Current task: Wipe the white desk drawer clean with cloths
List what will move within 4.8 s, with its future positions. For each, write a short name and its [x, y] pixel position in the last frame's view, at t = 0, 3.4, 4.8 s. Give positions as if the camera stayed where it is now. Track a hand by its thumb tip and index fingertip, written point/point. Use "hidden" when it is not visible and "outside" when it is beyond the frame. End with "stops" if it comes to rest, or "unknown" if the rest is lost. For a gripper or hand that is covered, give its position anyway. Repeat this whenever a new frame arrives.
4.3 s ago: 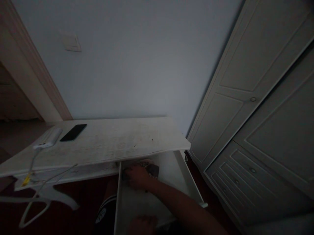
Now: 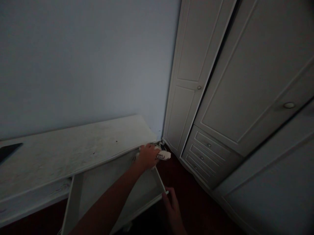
patterned beige and grey cloth: [155, 155] outside [140, 199]
left hand: [158, 159]/[158, 151] [62, 222]/[70, 223] [146, 200]/[143, 193]
right hand: [164, 193]/[162, 190] [164, 187]/[156, 185] [164, 190]/[158, 188]

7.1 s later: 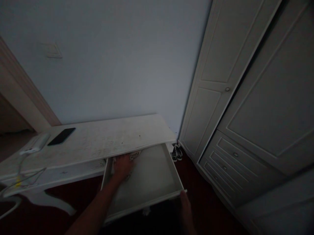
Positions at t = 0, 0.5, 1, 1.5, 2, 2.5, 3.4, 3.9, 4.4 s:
patterned beige and grey cloth: [127, 164] [156, 163] [165, 187] [159, 177] [125, 163] [139, 187] [160, 164] [128, 165] [136, 190]
white desk drawer: [143, 180] [136, 183] [135, 181] [137, 180] [142, 181] [143, 178] [140, 179] [143, 179] [143, 178]
left hand: [132, 160]/[128, 155] [165, 159]/[161, 153] [180, 180]/[177, 183] [167, 168]/[164, 162] [125, 165]/[130, 157] [136, 201]/[141, 181] [163, 164]/[163, 156] [129, 166]/[129, 158] [133, 197]/[139, 183]
right hand: [182, 190]/[175, 189] [182, 192]/[179, 192] [181, 191]/[176, 188] [183, 187]/[178, 185] [183, 187]/[176, 185] [182, 186]/[177, 186] stops

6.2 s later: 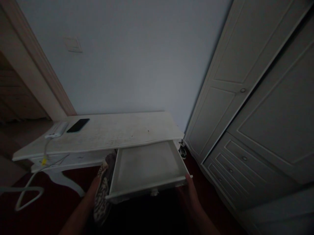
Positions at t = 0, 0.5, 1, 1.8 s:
white desk drawer: [148, 170] [149, 169] [148, 164] [147, 159]
right hand: [187, 174]/[181, 172] [189, 171]/[183, 170] [186, 166]/[182, 167] [181, 162]/[177, 162]

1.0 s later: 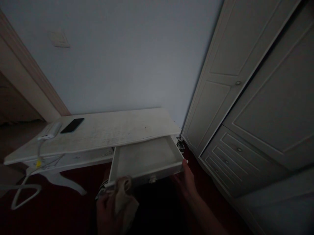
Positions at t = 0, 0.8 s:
right hand: [184, 160]/[179, 161] [178, 156]/[175, 157]

